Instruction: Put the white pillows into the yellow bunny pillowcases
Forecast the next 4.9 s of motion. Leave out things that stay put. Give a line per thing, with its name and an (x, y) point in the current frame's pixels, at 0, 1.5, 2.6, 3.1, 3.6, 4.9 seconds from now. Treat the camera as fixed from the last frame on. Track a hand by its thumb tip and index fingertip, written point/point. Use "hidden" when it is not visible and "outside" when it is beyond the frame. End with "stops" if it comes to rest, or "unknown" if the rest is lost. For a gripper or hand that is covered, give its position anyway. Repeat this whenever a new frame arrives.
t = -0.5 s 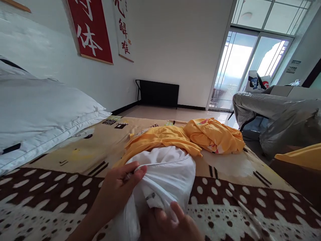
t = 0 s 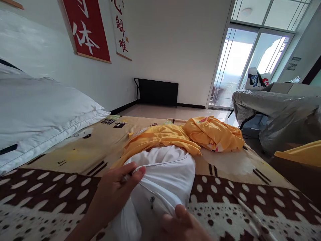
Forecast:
white pillow insert: (160, 184) (157, 184) (155, 175) (154, 177) (155, 175) (172, 178)
left hand: (142, 168)/(129, 186) (135, 166)/(127, 184) (144, 211)/outside unknown

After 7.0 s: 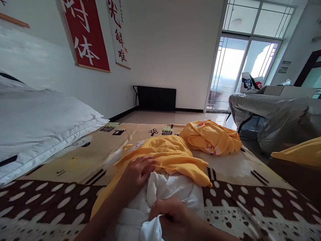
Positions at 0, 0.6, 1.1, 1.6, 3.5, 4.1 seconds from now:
white pillow insert: (163, 191) (164, 191) (164, 189) (166, 191) (166, 207) (162, 185)
left hand: (154, 167)/(157, 162) (149, 171)/(153, 168) (152, 170)/(157, 165) (153, 175)/(161, 173) (152, 184)/(157, 183) (145, 180)/(146, 181)
right hand: (154, 232)/(155, 235) (154, 230)/(155, 234) (159, 218)/(159, 223) (152, 227)/(153, 231) unknown

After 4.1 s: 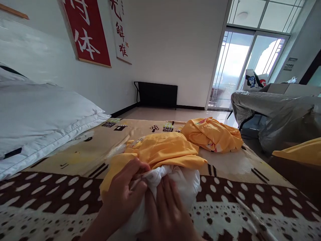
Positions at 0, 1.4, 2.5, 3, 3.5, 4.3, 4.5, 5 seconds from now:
white pillow insert: (163, 179) (176, 186) stops
left hand: (147, 174)/(148, 175) (147, 177)/(153, 172) (152, 179)/(157, 174) stops
right hand: (132, 230)/(147, 189) outside/(142, 193) (137, 230)/(144, 196) (137, 229)/(143, 195) (142, 224)/(143, 195) (144, 222)/(144, 196) (146, 220)/(143, 196) (143, 222)/(143, 196)

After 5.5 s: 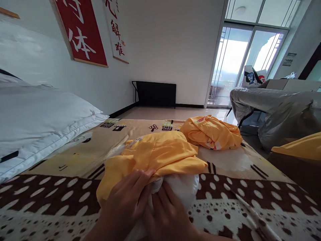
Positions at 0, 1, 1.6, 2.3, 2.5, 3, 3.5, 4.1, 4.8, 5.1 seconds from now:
white pillow insert: (177, 186) (161, 188) (153, 179) (164, 174) (172, 172) (163, 190) (148, 189) (170, 175) (169, 175) (177, 180)
yellow bunny pillowcase: (154, 154) (157, 155) (157, 146) (158, 149) (156, 150) (157, 153) (156, 151) (150, 151) (149, 151) (147, 155)
left hand: (149, 181)/(154, 176) (152, 182)/(159, 176) (146, 167)/(147, 156) (134, 163)/(142, 160) (138, 169)/(145, 165) (155, 179)/(162, 175) (118, 167)/(128, 166) (145, 173)/(148, 169) (142, 170)/(146, 167) (149, 180)/(154, 181)
right hand: (139, 226)/(140, 196) (158, 193)/(161, 179) (162, 193)/(160, 176) (149, 207)/(142, 190) (150, 202)/(145, 184) (163, 181)/(162, 175) (165, 194)/(163, 186) (146, 214)/(140, 190) (146, 213)/(139, 191) (145, 213)/(141, 196)

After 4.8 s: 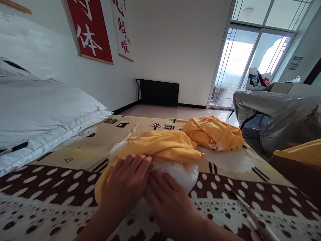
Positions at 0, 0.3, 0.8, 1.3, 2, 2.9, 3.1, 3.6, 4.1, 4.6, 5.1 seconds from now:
white pillow insert: (173, 171) (180, 177) (183, 179) (159, 181) (152, 186) (161, 194) (157, 185) (152, 176) (164, 169) (163, 163) (165, 158)
yellow bunny pillowcase: (154, 147) (153, 151) (153, 153) (152, 149) (152, 147) (152, 155) (152, 150) (155, 145) (154, 144) (158, 138) (162, 136)
left hand: (148, 165)/(152, 162) (155, 175)/(159, 176) (158, 178)/(159, 185) (148, 167)/(145, 174) (142, 164)/(147, 159) (158, 181)/(164, 177) (148, 172)/(153, 169) (131, 168)/(132, 162) (140, 157)/(142, 159) (138, 153)/(141, 149) (140, 154)/(143, 147)
right hand: (150, 206)/(144, 184) (149, 206)/(146, 190) (150, 207)/(149, 198) (166, 196)/(158, 193) (149, 216)/(150, 179) (156, 199)/(152, 186) (160, 190)/(158, 173) (167, 182)/(165, 167) (149, 209)/(142, 193) (159, 187)/(149, 174) (161, 184)/(154, 169)

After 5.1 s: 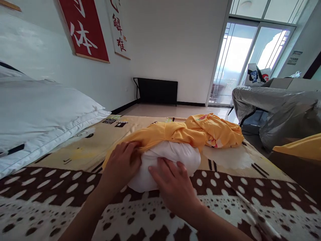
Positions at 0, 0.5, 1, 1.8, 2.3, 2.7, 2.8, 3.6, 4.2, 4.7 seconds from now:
white pillow insert: (163, 157) (175, 173) (173, 165) (174, 166) (175, 167) (182, 183) (182, 177) (187, 182) (195, 142) (198, 152)
yellow bunny pillowcase: (160, 135) (160, 145) (161, 141) (167, 147) (166, 140) (169, 146) (169, 144) (180, 145) (177, 91) (186, 206)
left hand: (138, 154)/(141, 146) (148, 163)/(150, 164) (143, 156)/(145, 154) (170, 187)/(173, 195) (153, 166)/(159, 166) (169, 179)/(173, 180) (168, 175)/(172, 171) (149, 161)/(152, 158) (144, 105)/(147, 102) (135, 136)/(140, 135)
right hand: (160, 183)/(152, 168) (151, 201)/(146, 186) (156, 187)/(151, 172) unknown

